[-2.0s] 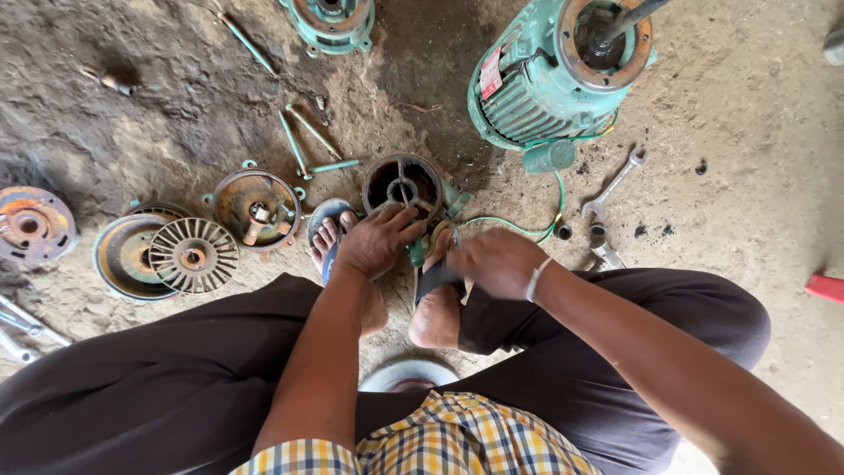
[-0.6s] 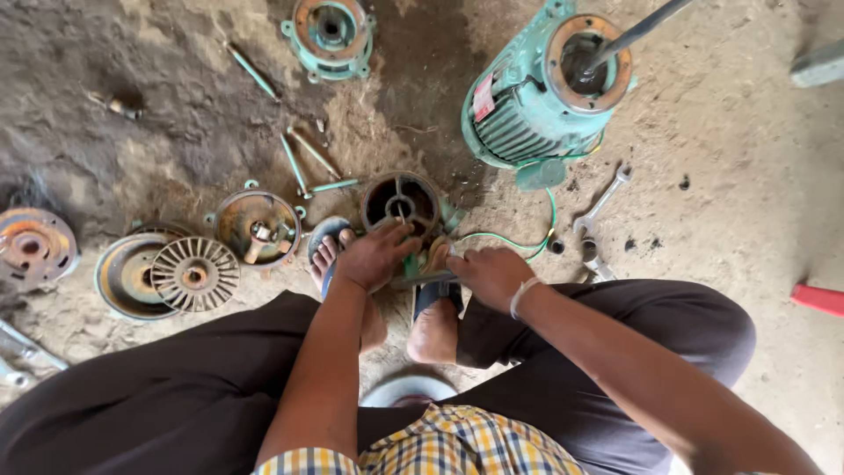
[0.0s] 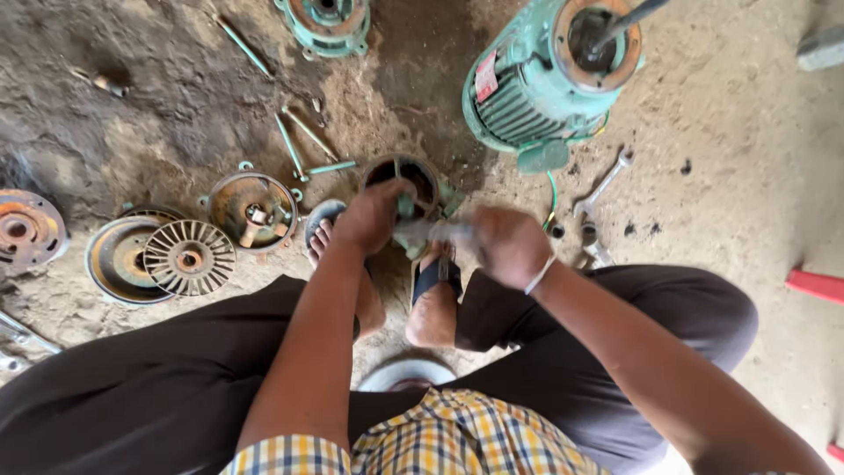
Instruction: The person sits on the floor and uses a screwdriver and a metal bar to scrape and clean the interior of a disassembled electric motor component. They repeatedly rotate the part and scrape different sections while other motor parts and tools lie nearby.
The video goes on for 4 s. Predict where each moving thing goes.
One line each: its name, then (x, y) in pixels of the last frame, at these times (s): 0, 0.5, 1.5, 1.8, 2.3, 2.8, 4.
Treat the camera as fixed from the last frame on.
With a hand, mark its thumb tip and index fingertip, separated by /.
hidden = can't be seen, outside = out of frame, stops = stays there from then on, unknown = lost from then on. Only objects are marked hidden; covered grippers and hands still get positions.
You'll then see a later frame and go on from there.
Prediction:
green-handled screwdriver: (404, 202) (393, 201) (367, 151) (401, 170) (445, 200) (439, 195) (410, 147)
flat steel chisel bar: (446, 232) (423, 204) (542, 172) (507, 180) (563, 185) (556, 212) (552, 194)
left hand: (391, 214)/(407, 193) (398, 204)/(406, 186) (375, 159)/(371, 146) (405, 179)/(399, 159) (452, 217)/(463, 193) (457, 205)/(460, 185) (414, 164)/(402, 145)
right hand: (466, 235)/(467, 220) (449, 213)/(457, 201) (527, 208)/(539, 209) (503, 213)/(512, 216) (541, 215)/(536, 226) (547, 230)/(536, 245) (532, 201)/(526, 218)

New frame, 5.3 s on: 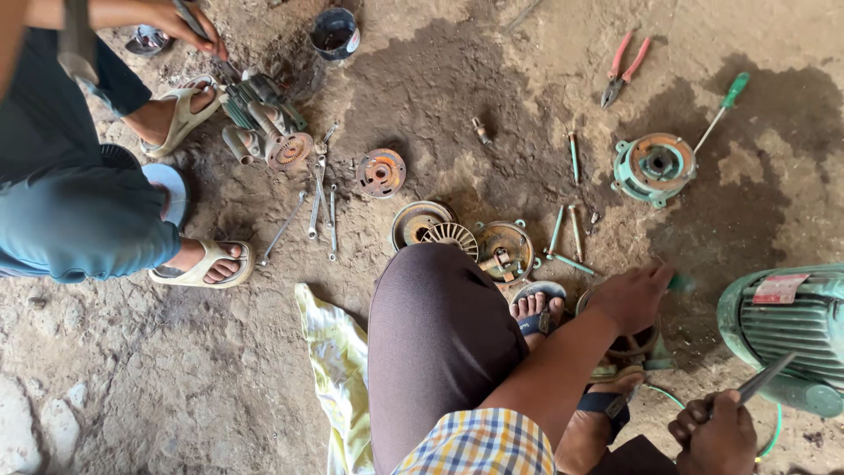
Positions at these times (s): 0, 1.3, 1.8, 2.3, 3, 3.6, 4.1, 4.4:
green-handled screwdriver: (659, 285) (613, 271) (563, 310) (589, 302) (634, 288) (638, 295) stops
flat steel chisel bar: (754, 385) (701, 397) (666, 382) (656, 365) (700, 425) (682, 407) stops
left hand: (661, 293)/(671, 272) (615, 278)/(614, 262) (569, 294)/(572, 273) (565, 310)/(559, 302) (647, 295)/(645, 273) (652, 306)/(649, 276) (648, 312)/(647, 282) (646, 314)/(643, 281)
right hand: (731, 390)/(713, 403) (674, 414)/(663, 426) (646, 375)/(633, 381) (649, 352)/(636, 360) (677, 428)/(666, 451) (663, 417)/(654, 434) stops

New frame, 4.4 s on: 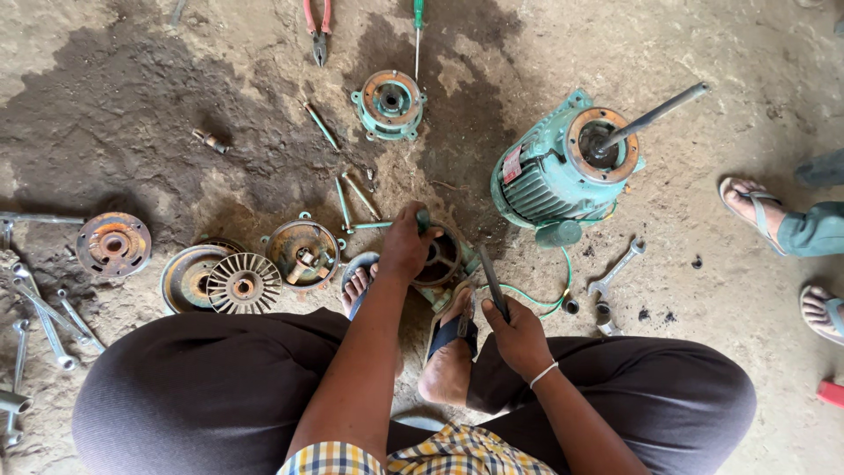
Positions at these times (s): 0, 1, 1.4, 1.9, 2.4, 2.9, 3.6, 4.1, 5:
green-handled screwdriver: (423, 226) (426, 229) (428, 230) (421, 236) (413, 243) (423, 280) (426, 281) (422, 280) (444, 285)
flat steel chisel bar: (494, 288) (493, 287) (491, 284) (445, 242) (511, 267) (481, 307) (467, 323) (465, 322) (471, 327)
left hand: (439, 232)/(423, 207) (441, 235)/(428, 212) (439, 238)/(430, 213) (432, 248)/(428, 238) (424, 247)/(420, 231) (409, 293)/(433, 294) (415, 291)/(442, 290) (408, 291)/(432, 291) (433, 277)/(463, 272)
right hand: (485, 303)/(492, 318) (483, 302)/(492, 316) (484, 302)/(493, 316) (462, 262)/(461, 234) (515, 290)/(521, 273) (498, 327)/(504, 318) (487, 341)/(492, 329) (486, 340)/(490, 326) (495, 331)/(470, 309)

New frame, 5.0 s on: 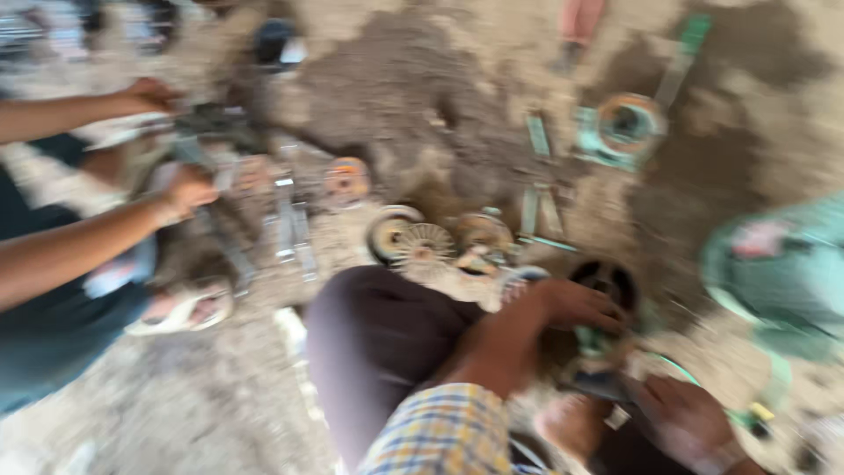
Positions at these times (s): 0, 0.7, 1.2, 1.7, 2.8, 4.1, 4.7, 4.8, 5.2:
green-handled screwdriver: (591, 330) (576, 325) (594, 313) hidden (609, 287) (601, 234) (612, 254) (614, 256) (621, 256)
flat steel chisel bar: (609, 388) (596, 358) (619, 344) hidden (809, 332) (774, 355) (745, 344) (740, 345) (729, 341)
left hand: (582, 316)/(618, 326) (567, 320)/(591, 324) (579, 313)/(607, 306) (588, 274)/(583, 269) (629, 313)/(573, 284) (595, 248)/(586, 234) (629, 262)/(610, 236) (631, 262)/(617, 240) (638, 263)/(615, 232)
right hand: (638, 406)/(617, 369) (622, 389)/(628, 365) (630, 374)/(641, 364) (708, 381)/(715, 358) (657, 293)/(656, 298) (740, 370)/(742, 399) (714, 357)/(715, 388) (711, 357)/(713, 389) (702, 357)/(702, 387)

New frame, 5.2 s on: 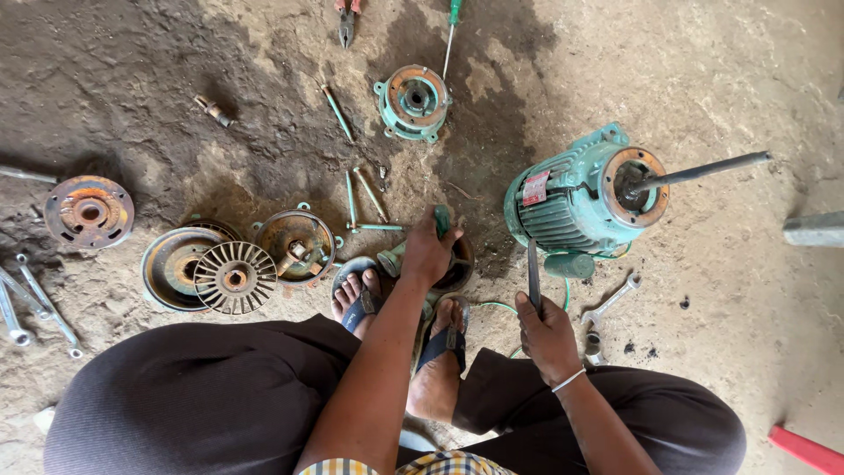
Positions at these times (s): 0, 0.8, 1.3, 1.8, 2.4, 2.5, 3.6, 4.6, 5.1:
flat steel chisel bar: (534, 278) (477, 212) (478, 205) (460, 198) (440, 163) (447, 132) (462, 205) (460, 176) (436, 237)
left hand: (458, 228)/(434, 202) (451, 223)/(426, 201) (454, 227)/(425, 203) (455, 229)/(433, 209) (440, 227)/(433, 222) (440, 228)/(432, 226) (454, 254)/(457, 241) (448, 232)/(434, 224) (446, 237)/(437, 227)
right hand: (519, 298)/(524, 321) (494, 235)/(490, 211) (498, 226)/(490, 196) (475, 219)/(463, 175) (459, 205)/(448, 165) (455, 203)/(450, 162) (470, 247)/(484, 243) (472, 215)/(471, 169) (458, 237)/(441, 194)

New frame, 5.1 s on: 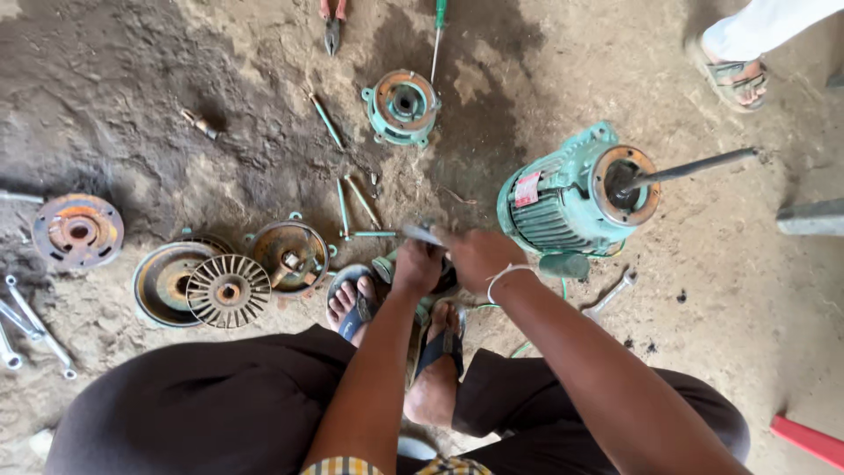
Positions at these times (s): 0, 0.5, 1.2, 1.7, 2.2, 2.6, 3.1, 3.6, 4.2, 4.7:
green-handled screwdriver: (427, 231) (434, 238) (438, 223) (441, 225) (450, 225) (444, 223) (447, 231) (439, 219) (440, 228) (430, 225)
flat steel chisel bar: (433, 237) (460, 236) (497, 230) (462, 203) (502, 179) (503, 175) (472, 215) (492, 155) (467, 214) (501, 217)
left hand: (443, 237)/(434, 226) (448, 246)/(444, 233) (448, 233)/(426, 206) (450, 231)/(434, 210) (452, 236)/(439, 212) (451, 231)/(434, 215) (453, 232)/(441, 212) (448, 228)/(435, 214) (447, 235)/(440, 219) (443, 230)/(435, 222)
right hand: (454, 237)/(436, 194) (468, 243)/(478, 230) (508, 261)/(510, 238) (484, 204)/(488, 184) (509, 214)/(515, 186) (517, 199)/(521, 171) (486, 221)/(487, 192) (492, 204)/(497, 172) (478, 228)/(481, 199) (512, 247)/(517, 218)

